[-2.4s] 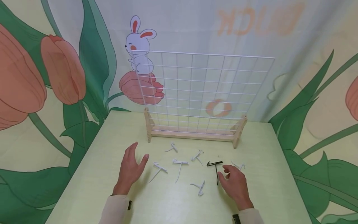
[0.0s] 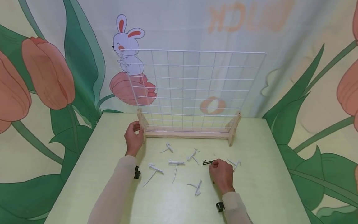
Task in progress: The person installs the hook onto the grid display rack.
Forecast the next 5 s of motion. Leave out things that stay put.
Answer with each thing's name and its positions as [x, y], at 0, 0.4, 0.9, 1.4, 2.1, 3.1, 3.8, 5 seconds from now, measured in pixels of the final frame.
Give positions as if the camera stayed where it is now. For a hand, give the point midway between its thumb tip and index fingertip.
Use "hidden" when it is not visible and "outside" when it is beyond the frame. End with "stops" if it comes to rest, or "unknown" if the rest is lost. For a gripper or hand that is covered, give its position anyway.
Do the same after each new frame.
black metal hook: [210, 162] [210, 162] [210, 162] [211, 153] [210, 134] [223, 97] [229, 86] [228, 87]
right hand: [208, 160] [208, 161] [209, 160] [210, 152] [209, 135] [222, 102] [229, 91] [227, 94]

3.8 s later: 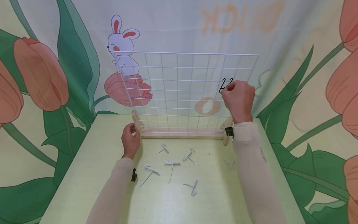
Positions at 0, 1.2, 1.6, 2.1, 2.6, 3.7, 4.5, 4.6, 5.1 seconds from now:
right hand: [223, 91] [222, 94] [222, 94] [226, 101] [231, 121] [230, 149] [229, 159] stops

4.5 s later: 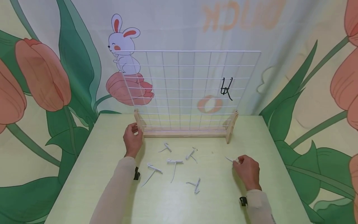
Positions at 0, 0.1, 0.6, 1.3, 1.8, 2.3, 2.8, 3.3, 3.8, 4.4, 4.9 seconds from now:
white metal hook: [233, 161] [233, 161] [231, 161] [225, 161] [221, 161] stops
right hand: [232, 157] [231, 158] [229, 158] [224, 158] [221, 158] [222, 157] [217, 161] [222, 163] [222, 161] stops

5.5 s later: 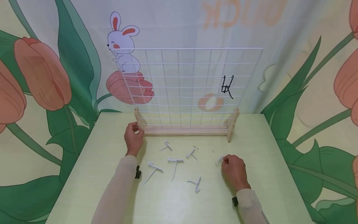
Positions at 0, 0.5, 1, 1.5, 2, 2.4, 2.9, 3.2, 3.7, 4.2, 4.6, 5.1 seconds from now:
white metal hook: [220, 161] [220, 153] [219, 147] [215, 132] [209, 113] [207, 98] [210, 85] [209, 77] [205, 68] [205, 68] [205, 72] [204, 75]
right hand: [220, 157] [219, 151] [217, 144] [214, 130] [210, 112] [208, 98] [209, 87] [208, 79] [205, 72] [202, 74] [201, 77] [201, 83]

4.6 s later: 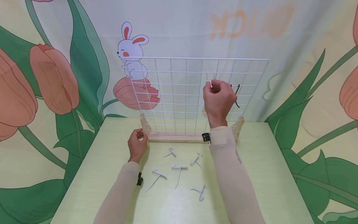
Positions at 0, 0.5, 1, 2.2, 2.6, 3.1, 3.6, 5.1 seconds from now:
right hand: [208, 84] [208, 91] [210, 106] [197, 147] [198, 151] [198, 154] [196, 157] [196, 158]

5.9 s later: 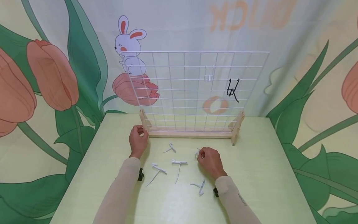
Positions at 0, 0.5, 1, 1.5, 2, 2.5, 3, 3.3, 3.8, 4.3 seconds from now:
white metal hook: [197, 154] [199, 148] [200, 135] [198, 127] [196, 114] [192, 103] [192, 95] stops
right hand: [198, 152] [199, 146] [200, 136] [199, 126] [195, 116] [191, 106] [192, 98] stops

